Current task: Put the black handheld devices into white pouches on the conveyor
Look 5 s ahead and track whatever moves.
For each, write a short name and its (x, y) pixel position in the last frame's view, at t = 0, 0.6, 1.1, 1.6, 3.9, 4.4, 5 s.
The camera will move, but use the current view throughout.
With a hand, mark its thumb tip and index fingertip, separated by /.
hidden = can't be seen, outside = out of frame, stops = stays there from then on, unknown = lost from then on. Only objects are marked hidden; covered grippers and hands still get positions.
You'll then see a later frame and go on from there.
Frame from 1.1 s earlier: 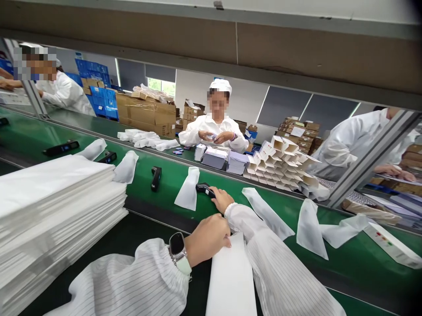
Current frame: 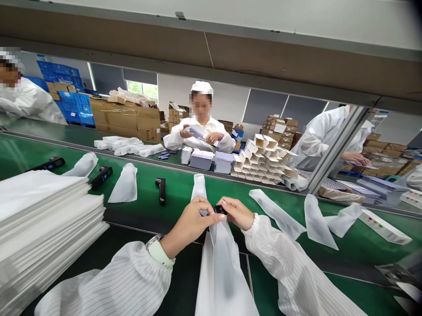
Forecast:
white pouch: (229, 265) (250, 199) (261, 205) stops
black handheld device: (161, 190) (161, 190) (161, 190) (194, 196) hidden hidden hidden
white pouch: hidden (217, 275) (218, 271) (215, 257) hidden hidden (360, 226)
black handheld device: (101, 177) (101, 177) (101, 177) (101, 177) (101, 177) (101, 177) (209, 183)
left hand: (224, 216)/(214, 221) (218, 257)/(212, 247) (215, 241)/(212, 245) (208, 242)/(212, 236) (212, 247)/(209, 246) unknown
right hand: (221, 205)/(219, 211) (268, 174)/(265, 180) (197, 204)/(192, 189) (196, 207)/(200, 194) unknown

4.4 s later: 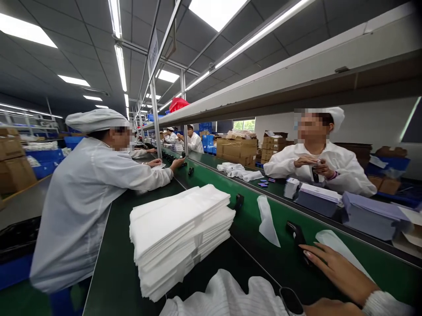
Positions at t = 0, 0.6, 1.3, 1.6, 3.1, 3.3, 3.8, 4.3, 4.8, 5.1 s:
black handheld device: (299, 241) (394, 258) outside outside hidden hidden hidden hidden hidden hidden
black handheld device: (239, 203) (239, 203) (239, 203) (239, 203) (316, 244) (323, 250) outside outside outside hidden
right hand: (309, 256)/(303, 249) (375, 273)/(369, 251) outside outside (312, 266)/(320, 260) (334, 270)/(332, 256) outside outside outside outside

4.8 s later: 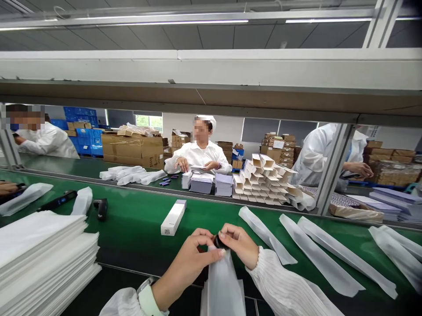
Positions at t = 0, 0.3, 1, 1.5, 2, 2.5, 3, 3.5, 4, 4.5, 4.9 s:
white pouch: (224, 283) hidden (257, 238) (256, 242) (289, 244) stops
black handheld device: (101, 209) (101, 209) (101, 209) (101, 209) (101, 209) (101, 209) (101, 209) (101, 209) (101, 209) (165, 228) (200, 244)
white pouch: hidden hidden (222, 307) (222, 311) (226, 308) (227, 306) (227, 298) (229, 300) (234, 289) (245, 292) (242, 309)
left hand: (226, 249)/(216, 256) (222, 242)/(216, 251) (227, 273)/(224, 273) (225, 286)/(216, 285) (225, 283)/(220, 283) (225, 290)/(223, 289) (219, 283)/(214, 289) (228, 292)/(221, 288) (227, 303)/(221, 289) (227, 294)/(222, 300) (224, 296)/(221, 305)
right hand: (219, 234)/(224, 241) (227, 225)/(215, 244) (254, 207)/(253, 208) (256, 216)/(259, 207) (243, 238)/(238, 229) (243, 239)/(236, 230) (240, 244)/(232, 237) (240, 244)/(231, 238) (201, 235)/(194, 228) (206, 227)/(211, 211) (242, 230)/(249, 209)

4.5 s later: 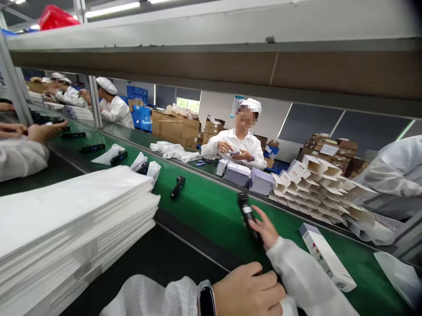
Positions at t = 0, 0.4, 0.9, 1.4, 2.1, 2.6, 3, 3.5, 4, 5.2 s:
black handheld device: (249, 218) (302, 254) (342, 260) hidden hidden hidden hidden hidden hidden hidden
white pouch: (288, 306) outside outside (276, 296) outside outside outside stops
black handheld device: (177, 187) (177, 187) (177, 187) (177, 187) (177, 187) (177, 187) (177, 187) (256, 217) (324, 253) hidden
white pouch: hidden hidden hidden hidden outside outside outside outside outside (318, 255)
left hand: (280, 305)/(270, 307) (278, 306)/(269, 312) (278, 304)/(269, 298) (299, 253)/(285, 264) (324, 254)/(303, 270) (307, 255)/(300, 246) (270, 310)/(260, 289) (273, 281)/(271, 290) (281, 281)/(265, 280) (276, 311)/(259, 288)
right hand: (247, 221)/(251, 206) (304, 242)/(308, 219) (301, 237)/(309, 223) (300, 249)/(289, 264) (329, 273)/(282, 274) (355, 234)/(330, 257) (301, 221)/(302, 214) (249, 222)/(251, 219) (296, 233)/(298, 209) (312, 215)/(311, 211)

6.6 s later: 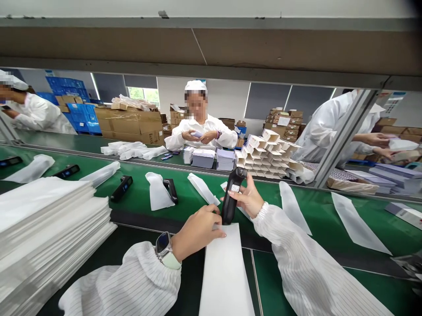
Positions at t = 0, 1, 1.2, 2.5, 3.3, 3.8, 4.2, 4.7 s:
white pouch: (226, 270) (247, 208) (244, 206) (336, 224) stops
black handheld device: (171, 190) (171, 190) (171, 190) (230, 197) hidden hidden hidden hidden
white pouch: hidden (211, 272) (214, 270) (231, 271) (241, 271) (276, 207) stops
black handheld device: (121, 188) (121, 188) (121, 188) (121, 188) (121, 188) (121, 188) (206, 195) (229, 198)
white pouch: hidden hidden hidden hidden (216, 290) (224, 281) stops
left hand: (228, 233)/(221, 235) (226, 247)/(220, 242) (226, 253)/(219, 245) (230, 230)/(216, 230) (223, 207)/(219, 206) (225, 245)/(219, 242) (227, 238)/(227, 242) (229, 235)/(217, 234)
right hand: (231, 192)/(240, 173) (253, 179)/(252, 180) (239, 187)/(237, 179) (229, 184)/(231, 178) (229, 217)/(229, 219) (241, 185)/(240, 177) (203, 208)/(207, 208) (230, 196)/(242, 169)

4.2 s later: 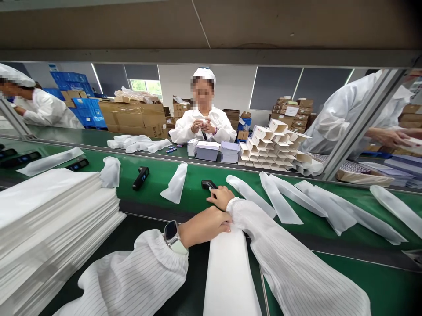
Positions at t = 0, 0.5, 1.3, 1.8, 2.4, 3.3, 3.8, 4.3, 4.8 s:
black handheld device: (210, 186) (235, 187) (226, 255) hidden hidden hidden hidden hidden hidden
white pouch: (229, 270) (230, 270) (229, 260) (257, 189) (338, 213) stops
black handheld device: (140, 178) (140, 178) (140, 178) (140, 178) (140, 178) (238, 178) (240, 187) (238, 191) hidden
white pouch: hidden hidden hidden (229, 270) (228, 263) (228, 258) (230, 260) (233, 261) (231, 255)
left hand: (232, 227)/(231, 232) (234, 225)/(222, 224) (229, 200)/(222, 205) (229, 236)/(224, 224) (227, 231)/(226, 229) (233, 226)/(224, 226) (232, 222)/(222, 224) (234, 217)/(225, 220) (231, 197)/(225, 203)
right hand: (207, 199)/(211, 199) (235, 187)/(246, 160) (226, 198)/(226, 206) (259, 162)/(257, 169) (191, 200)/(183, 193) (233, 183)/(245, 161) (237, 175)/(251, 163) (235, 180)/(243, 172) (233, 228)/(228, 226)

